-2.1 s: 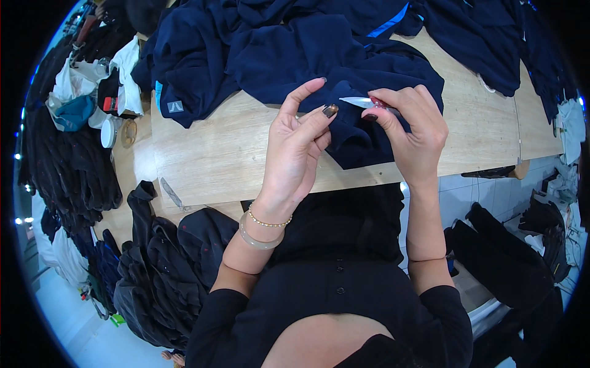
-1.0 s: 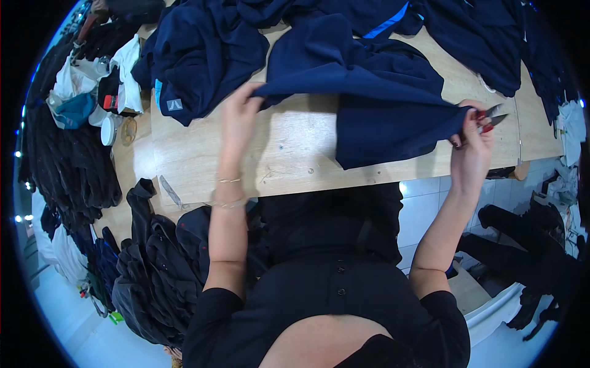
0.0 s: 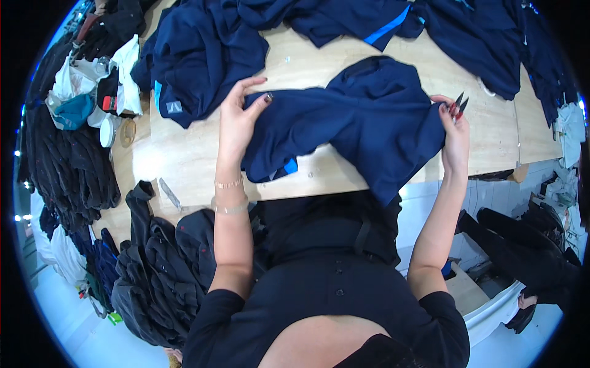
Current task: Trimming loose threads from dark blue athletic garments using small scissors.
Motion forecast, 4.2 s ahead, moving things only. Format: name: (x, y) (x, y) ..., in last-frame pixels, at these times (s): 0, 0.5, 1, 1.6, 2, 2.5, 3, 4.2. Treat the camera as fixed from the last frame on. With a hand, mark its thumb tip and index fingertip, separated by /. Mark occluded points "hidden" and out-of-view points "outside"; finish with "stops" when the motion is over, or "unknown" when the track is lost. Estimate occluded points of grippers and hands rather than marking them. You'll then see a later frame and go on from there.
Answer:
red-handled thread snips: (457, 108) hidden hidden outside (398, 20) (403, 114) (419, 135) hidden
navy athletic shorts: (355, 120) (469, 167) hidden hidden hidden hidden hidden hidden
navy shorts with turquoise trim: hidden outside outside outside outside (321, 14) (316, 22) (361, 131)
left hand: (269, 97)/(265, 82) (277, 113)/(291, 88) (306, 138)/(309, 130) (308, 139)/(314, 133) (273, 114)/(276, 101) outside (316, 52)/(316, 44) (281, 109)/(309, 83)
right hand: (443, 105)/(437, 97) (533, 138)/(511, 116) unknown

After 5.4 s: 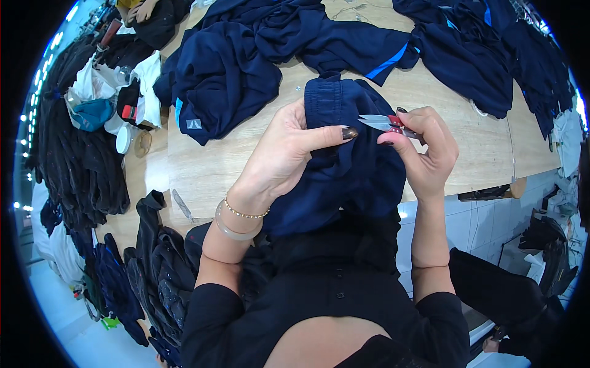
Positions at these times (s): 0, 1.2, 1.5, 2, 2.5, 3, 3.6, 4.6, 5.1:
red-handled thread snips: (389, 124) (422, 80) (368, 26) (363, 27) (395, 47) (434, 78) (374, 64) (377, 129) (375, 130)
navy shorts with turquoise trim: (343, 156) (327, 69) (301, 29) (281, 37) (284, 111) (282, 154) (338, 150) (317, 157) (318, 157)
left hand: (349, 132)/(349, 110) outside outside (168, 15)/(172, 7) (195, 105)/(184, 103) (163, 190)/(167, 179) (344, 170)/(346, 152) (339, 141)/(344, 129) (340, 142)/(345, 132)
right hand: (377, 138)/(400, 123) (377, 79)/(345, 82) (388, 18)/outside (387, 33)/(356, 15) (398, 92)/(362, 72) (397, 105)/(395, 96) (351, 91)/(363, 91) (367, 142)/(380, 120) (369, 142)/(381, 121)

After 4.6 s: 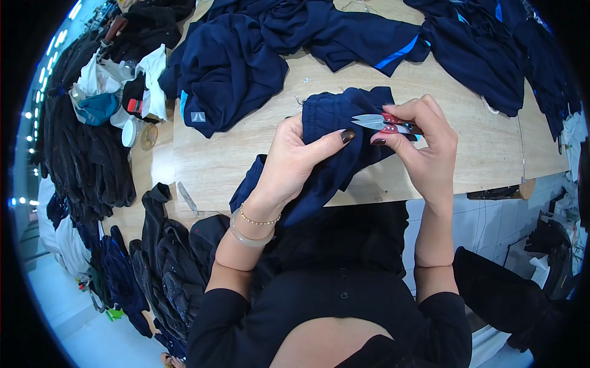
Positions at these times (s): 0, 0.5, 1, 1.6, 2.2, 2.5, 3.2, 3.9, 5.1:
red-handled thread snips: (385, 123) (383, 124) (389, 126) (433, 52) (360, 120) (412, 106) (395, 124) (394, 119) (365, 154)
navy shorts with turquoise trim: (323, 152) (324, 152) (325, 152) (340, 151) (322, 159) (327, 157) (323, 158) (328, 160) (320, 160)
left hand: (346, 136)/(351, 123) (346, 136)/(352, 126) (347, 138)/(351, 127) (358, 173)/(355, 160) (307, 165)/(304, 134) (335, 147)/(329, 135) (354, 158)/(349, 150) (310, 153)/(314, 150) unknown
right hand: (375, 137)/(389, 113) (378, 136)/(390, 115) (380, 137)/(393, 116) (414, 74)/(413, 64) (355, 125)/(365, 116) (394, 113)/(391, 107) (390, 128)/(382, 132) (390, 125)/(380, 130) (364, 158)/(372, 151)

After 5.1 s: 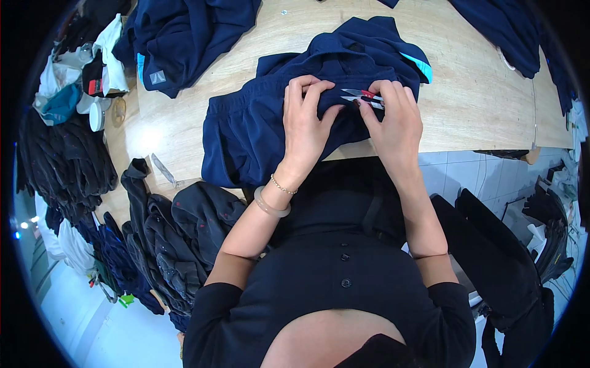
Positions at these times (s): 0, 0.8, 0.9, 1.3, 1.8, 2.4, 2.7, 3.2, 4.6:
red-handled thread snips: (365, 98) (351, 100) (345, 104) (415, 74) (400, 78) (376, 96) (373, 96) (369, 97) (392, 80)
right hand: (364, 102)/(375, 94) (347, 106)/(358, 97) (349, 110)/(353, 97) (422, 79)/(404, 73) (402, 76)/(384, 76) (374, 101)/(385, 94) (372, 102)/(382, 94) (366, 103)/(377, 96) (400, 78)/(384, 78)

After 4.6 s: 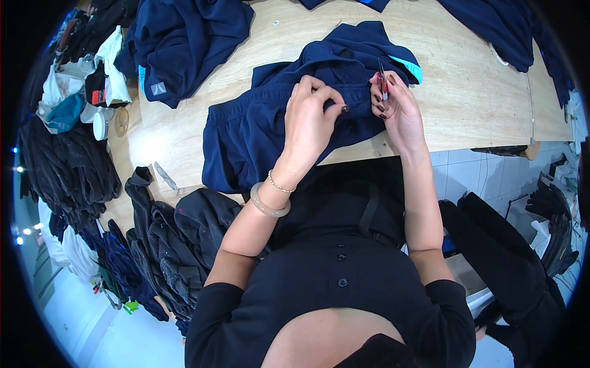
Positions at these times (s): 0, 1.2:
red-handled thread snips: (383, 83) (367, 102)
right hand: (390, 80)/(375, 81) (365, 107)/(376, 100)

